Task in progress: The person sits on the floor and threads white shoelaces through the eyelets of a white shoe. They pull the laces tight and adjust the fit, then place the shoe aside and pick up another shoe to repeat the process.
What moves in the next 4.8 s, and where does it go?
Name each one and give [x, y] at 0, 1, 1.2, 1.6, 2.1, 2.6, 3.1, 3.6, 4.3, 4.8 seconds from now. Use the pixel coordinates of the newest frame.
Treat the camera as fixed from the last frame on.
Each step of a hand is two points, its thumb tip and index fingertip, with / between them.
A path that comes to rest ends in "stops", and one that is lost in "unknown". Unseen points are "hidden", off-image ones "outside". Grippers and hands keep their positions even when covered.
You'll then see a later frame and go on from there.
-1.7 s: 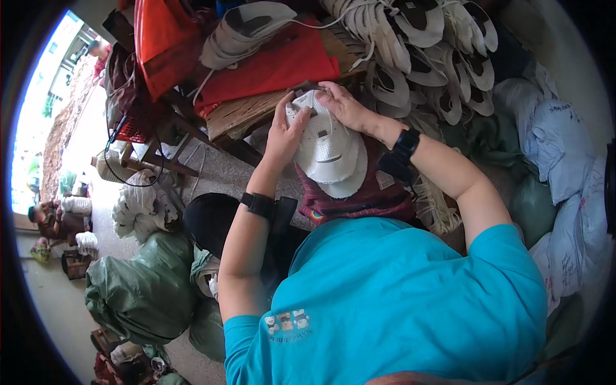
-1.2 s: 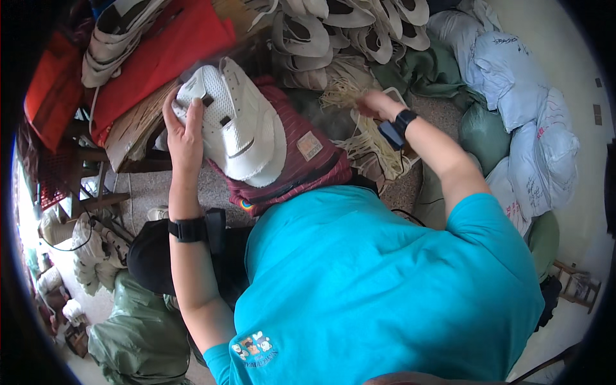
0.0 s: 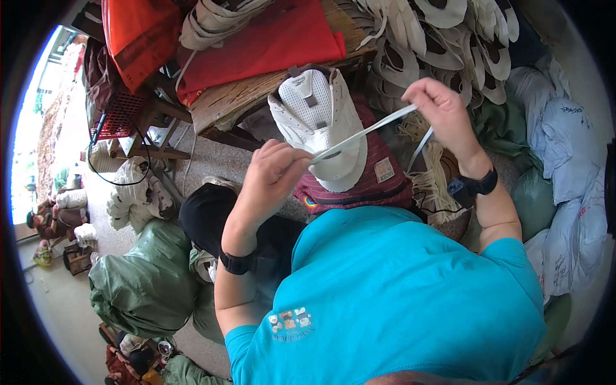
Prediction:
white shoelace: [371, 128] [335, 123] [341, 117] [339, 123] [339, 122] [335, 124] [280, 126] [299, 144] [357, 124] [345, 126]
left hand: [307, 163]/[308, 158] [318, 134]/[315, 125] [322, 140]/[319, 123] [324, 143]/[321, 126] [325, 143]/[315, 128] [325, 141]/[316, 127] [193, 142]/[191, 138] [131, 204]/[135, 195] [301, 139]/[306, 142] [311, 132]/[309, 139]
right hand: [413, 93]/[407, 98] [340, 126]/[340, 121] [341, 120]/[346, 114] [337, 127]/[340, 122] [336, 126]/[337, 121] [330, 129]/[331, 122] [338, 130]/[332, 119] [400, 125]/[401, 121] [470, 129]/[466, 127] [381, 95]/[373, 86]

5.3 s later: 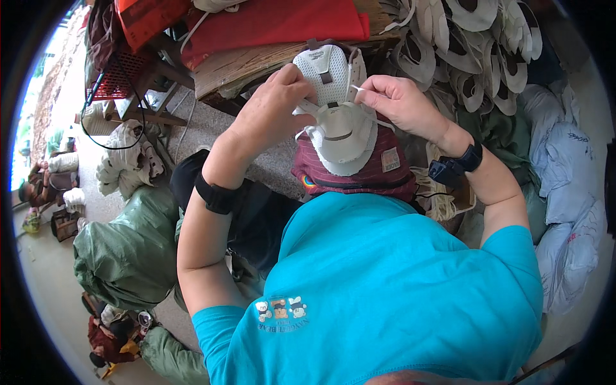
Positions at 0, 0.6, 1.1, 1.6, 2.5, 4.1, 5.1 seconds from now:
white shoelace: [354, 106] [348, 104] [340, 104] [346, 103] [341, 88] [388, 107] [312, 95]
left hand: [308, 121]/[310, 100] [314, 121]/[312, 106] [316, 119]/[307, 105] [315, 94]/[309, 98] [327, 72]/[326, 72] [376, 147]/[394, 152] [235, 26]/[284, 30]
right hand: [361, 94]/[358, 99] [353, 97]/[355, 111] [347, 103]/[354, 102] [358, 103]/[349, 83] [355, 92]/[361, 85] unknown

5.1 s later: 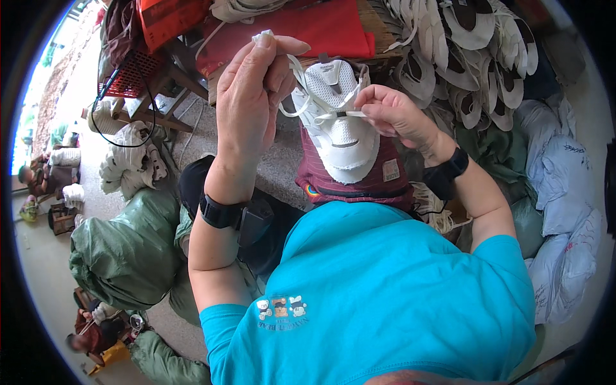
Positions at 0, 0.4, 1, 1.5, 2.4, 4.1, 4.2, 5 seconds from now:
white shoelace: [322, 106] [319, 87] [316, 100] [340, 111] [342, 110] [343, 106] [343, 106] [324, 110]
left hand: [261, 38]/[303, 45] [187, 7]/[261, 10] [137, 96]/[145, 88] [116, 170]/[117, 165] [310, 114]/[322, 125] [318, 93]/[318, 100] [316, 90]/[318, 98] [320, 53]/[336, 55]
right hand: [363, 111]/[358, 111] [343, 149]/[340, 140] [402, 34]/[384, 26] [508, 89]/[506, 83] [361, 105]/[363, 109] [345, 89]/[353, 94] [344, 85]/[352, 93] outside/[349, 4]

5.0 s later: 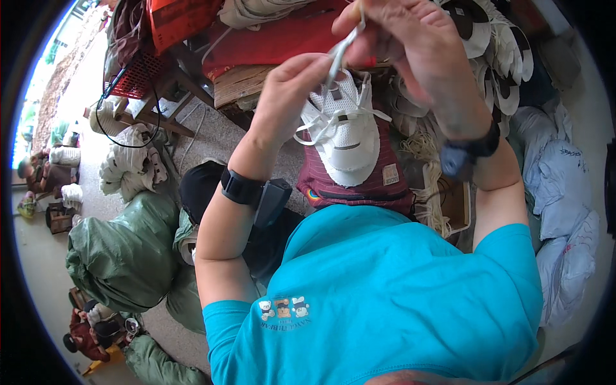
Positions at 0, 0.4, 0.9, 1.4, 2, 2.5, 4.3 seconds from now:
white shoelace: [330, 114] [332, 107] [337, 103] [324, 107] [330, 108] [341, 104] [336, 111]
left hand: [326, 60]/[341, 63] [155, 98]/[157, 95] [139, 96]/[144, 91] [179, 96]/[188, 91] [133, 103]/[140, 97] [123, 114]/[129, 105] [304, 116]/[296, 109]
right hand: [371, 3]/[357, 14] [526, 16]/[509, 15] [483, 33]/[477, 31] [358, 115]/[356, 109] [394, 84]/[386, 77] [561, 55]/[560, 50] [362, 91]/[358, 95]

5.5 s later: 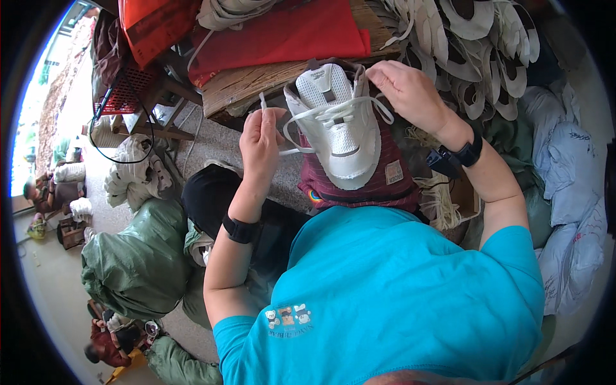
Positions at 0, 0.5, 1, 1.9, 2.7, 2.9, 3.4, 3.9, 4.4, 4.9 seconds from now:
left hand: [271, 109]/[285, 115] [293, 114]/[304, 122] [302, 118]/[312, 133] [307, 110]/[300, 100] [310, 78]/[314, 84] [286, 53]/[303, 60] [313, 103]/[314, 97] [319, 103]/[313, 97] [318, 102]/[313, 96] [297, 96]/[300, 98]
right hand: [369, 75]/[375, 81] [371, 97]/[371, 100] [366, 98]/[372, 95] [370, 97]/[361, 86] [341, 85]/[345, 94] [336, 88]/[337, 89] [344, 92]/[344, 87] [339, 87]/[333, 76] [339, 89]/[339, 86] [323, 92]/[318, 89]

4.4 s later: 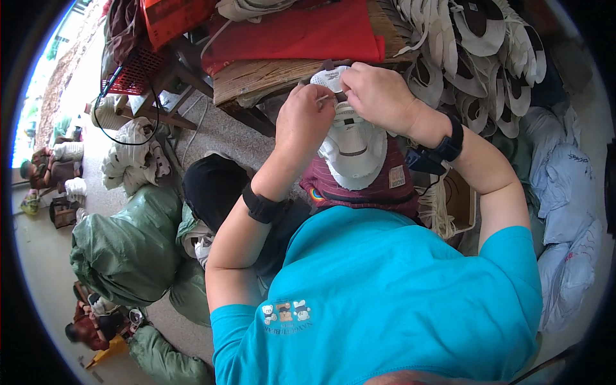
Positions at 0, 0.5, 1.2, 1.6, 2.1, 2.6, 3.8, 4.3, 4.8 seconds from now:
white shoelace: [345, 112] [340, 113] [350, 110] [351, 110] [345, 110] [347, 110] [357, 102] [344, 110] [343, 109]
left hand: [330, 101]/[325, 95] [310, 92]/[313, 95] [326, 100]/[325, 94] [334, 97]/[330, 88] [323, 102]/[322, 95] [326, 98]/[322, 93] [313, 112]/[307, 106] [324, 98]/[318, 88] [246, 104]/[241, 97]
right hand: [351, 90]/[351, 87] [336, 91]/[332, 87] [313, 27]/[305, 24] [337, 29]/[334, 24] [362, 99]/[360, 92] [361, 87]/[360, 84] [493, 45]/[492, 41] [361, 107]/[363, 97] [367, 106]/[367, 97]

